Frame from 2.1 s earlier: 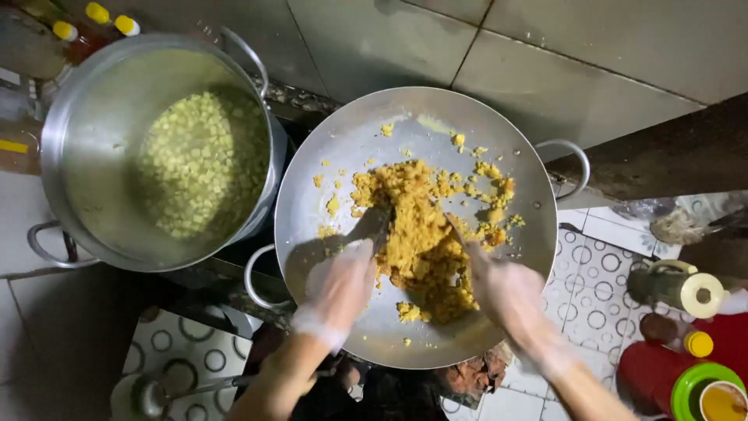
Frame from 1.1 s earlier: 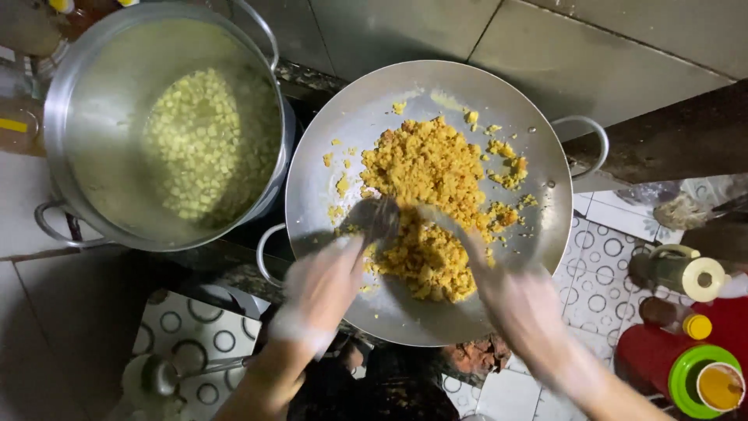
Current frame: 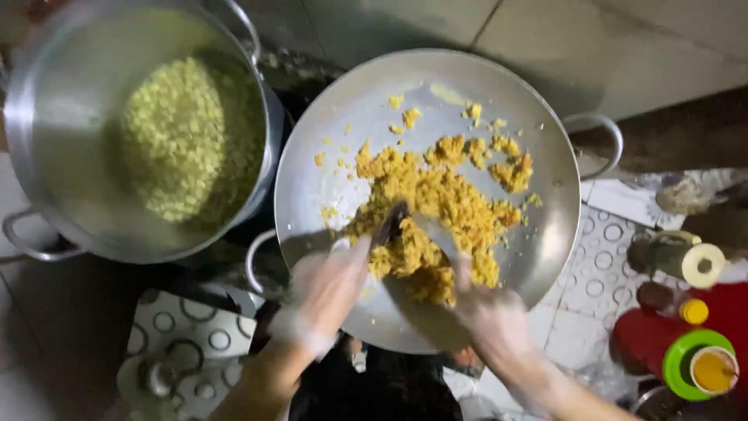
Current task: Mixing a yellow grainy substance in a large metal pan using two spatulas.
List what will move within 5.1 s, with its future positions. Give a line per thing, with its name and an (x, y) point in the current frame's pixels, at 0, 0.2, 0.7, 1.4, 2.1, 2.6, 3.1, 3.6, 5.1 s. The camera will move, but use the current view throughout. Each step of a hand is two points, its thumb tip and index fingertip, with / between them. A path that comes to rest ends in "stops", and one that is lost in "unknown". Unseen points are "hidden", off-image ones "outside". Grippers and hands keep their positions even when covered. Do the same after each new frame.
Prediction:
dark slotted spatula: (389, 225) (382, 216) (368, 229) (405, 267) (382, 212) (364, 261) (358, 224) (339, 242) (363, 248)
light grey paddle spatula: (439, 239) (460, 212) (418, 257) (468, 284) (438, 208) (458, 273) (419, 245) (419, 262) (412, 250)
yellow grainy mixture: (430, 219) (429, 221) (426, 209) (429, 206) (425, 203) (429, 198) stops
left hand: (352, 267)/(358, 238) (352, 261)/(353, 240) (357, 266)/(353, 242) (379, 303)/(375, 294) (376, 248)/(368, 232) (341, 289)/(343, 283) (347, 261)/(343, 242) (319, 278)/(318, 263) (350, 286)/(346, 272)
right hand: (477, 279)/(465, 253) (534, 268)/(492, 225) (456, 295)/(452, 271) (514, 321)/(492, 289) (475, 244)/(462, 204) (534, 335)/(497, 285) (473, 285)/(453, 248) (483, 296)/(473, 257) (461, 288)/(461, 274)

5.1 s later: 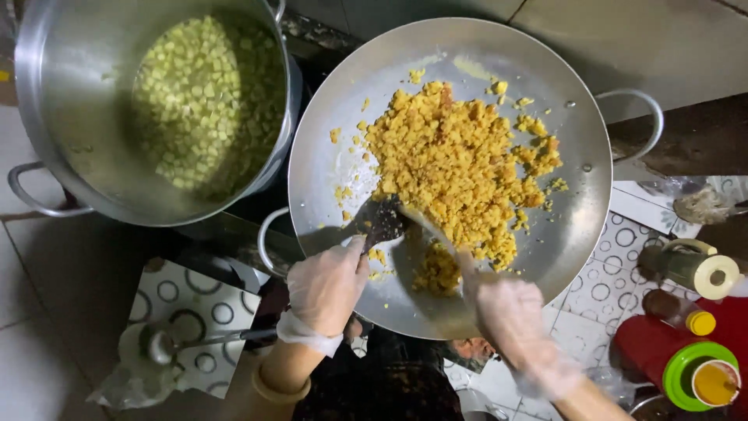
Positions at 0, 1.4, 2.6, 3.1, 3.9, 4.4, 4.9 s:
dark slotted spatula: (380, 222) (382, 194) (377, 236) (369, 195) (382, 182) (386, 175) (397, 163)
light grey paddle spatula: (430, 228) (434, 224) (456, 251) (416, 207) (411, 305) (501, 212) (452, 217)
yellow grainy mixture: (453, 173) (454, 186) (448, 187) (437, 185) (427, 196) (437, 184) (448, 173)
left hand: (364, 261)/(360, 246) (368, 239)/(356, 221) (335, 313)/(357, 263) (348, 233)/(352, 214) (364, 214)/(366, 236) (378, 207)/(385, 227) (387, 206)/(396, 209)
right hand: (478, 270)/(479, 256) (476, 263)/(460, 237) (489, 268)/(465, 222) (471, 287)/(446, 260) (477, 363)/(429, 310) (575, 306)/(571, 279) (515, 216)/(461, 196)

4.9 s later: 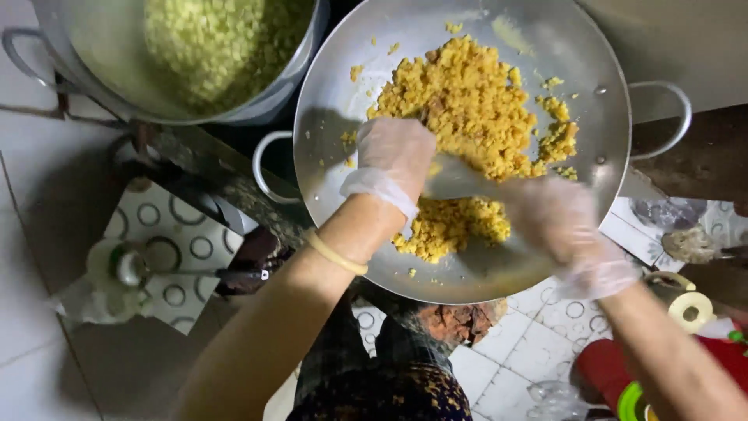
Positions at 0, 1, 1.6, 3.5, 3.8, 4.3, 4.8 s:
dark slotted spatula: (411, 117) (366, 167) (382, 161) (384, 160) (411, 181) (426, 120) (393, 161)
light grey paddle spatula: (458, 181) (466, 169) (491, 176) (529, 172) (473, 204) (472, 131) (447, 201)
yellow grainy mixture: (462, 134) (448, 129) (457, 128) (453, 160) (452, 149) (447, 169) (444, 165)
left hand: (393, 161)/(401, 166) (329, 209)/(326, 219) (355, 192)/(359, 207) (363, 188)/(366, 183) (374, 218)/(391, 197) (403, 156)/(394, 175) (344, 210)/(365, 172)
right hand: (523, 187)/(471, 160) (567, 166)/(509, 156) (539, 183)/(569, 204) (562, 207)/(587, 218) (499, 266)/(493, 231) (489, 199)/(487, 157) (466, 242)/(460, 213)

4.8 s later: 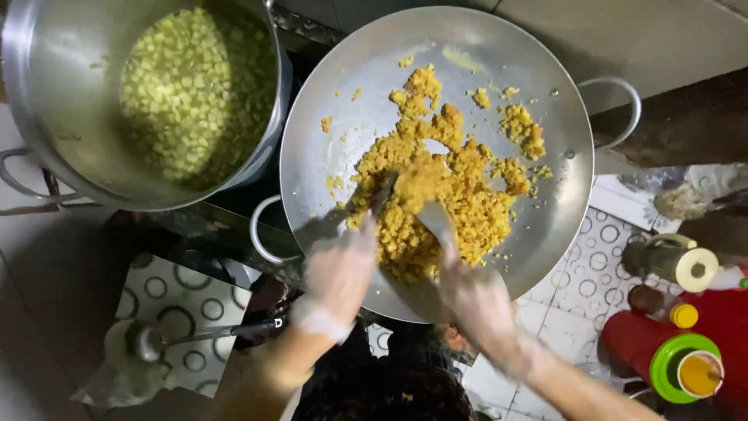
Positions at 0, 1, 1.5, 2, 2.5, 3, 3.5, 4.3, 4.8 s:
dark slotted spatula: (381, 196) (348, 199) (358, 187) (377, 201) (350, 209) (410, 135) (397, 224) (391, 175) (354, 224)
light grey paddle spatula: (438, 225) (410, 159) (432, 172) (495, 221) (574, 158) (454, 146) (455, 235) (449, 179) (447, 255)
yellow grainy mixture: (429, 193) (414, 203) (416, 212) (436, 190) (435, 186) (432, 198) (428, 182) (427, 199) (430, 172)
left hand: (342, 250)/(356, 212) (337, 254)/(338, 227) (338, 249)/(341, 216) (344, 258)/(349, 217) (341, 251)/(343, 235) (394, 186)/(396, 173) (366, 259)/(376, 232) (366, 218)/(368, 206) (331, 273)/(342, 252)
right hand: (463, 261)/(452, 235) (442, 192)/(437, 186) (476, 223)/(470, 191) (568, 273)/(506, 234) (600, 202)/(594, 196) (484, 205)/(472, 174) (488, 277)/(476, 242) (462, 269)/(478, 197) (489, 283)/(475, 249)

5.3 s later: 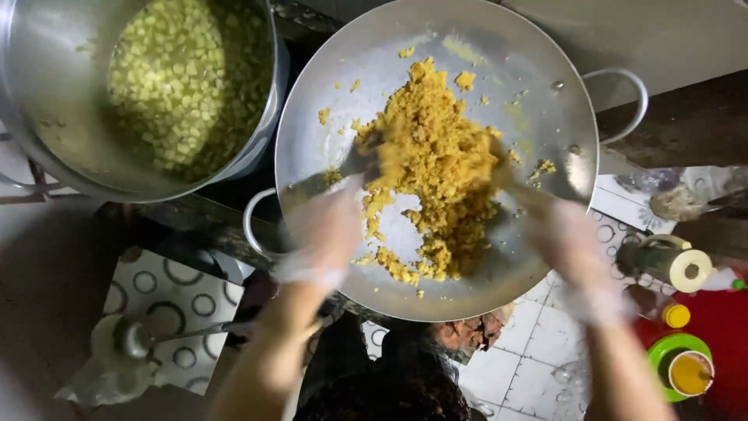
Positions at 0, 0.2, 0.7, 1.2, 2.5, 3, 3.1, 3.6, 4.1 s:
dark slotted spatula: (366, 161) (387, 182) (360, 157) (312, 177) (362, 175) (401, 158) (402, 154) (403, 135) hidden
light grey paddle spatula: (512, 181) (485, 194) (483, 102) (378, 120) (495, 154) hidden hidden hidden hidden
yellow grainy mixture: (435, 164) (435, 165) (425, 169) (408, 180) (431, 181) (421, 191) stops
left hand: (352, 213)/(352, 199) (365, 233)/(372, 205) (336, 205)/(338, 183) (283, 237)/(283, 208) (346, 245)/(352, 221) (440, 173)/(429, 167) (453, 175)/(432, 158) (443, 139)/(438, 149) (434, 134)/(431, 139)
right hand: (513, 223)/(519, 222) (501, 221)/(495, 204) (514, 138)/(514, 143) (426, 119)/(430, 114) (565, 226)/(563, 241) (489, 196)/(472, 157) (486, 178)/(484, 168) (477, 192)/(494, 173) (494, 167)/(493, 170)

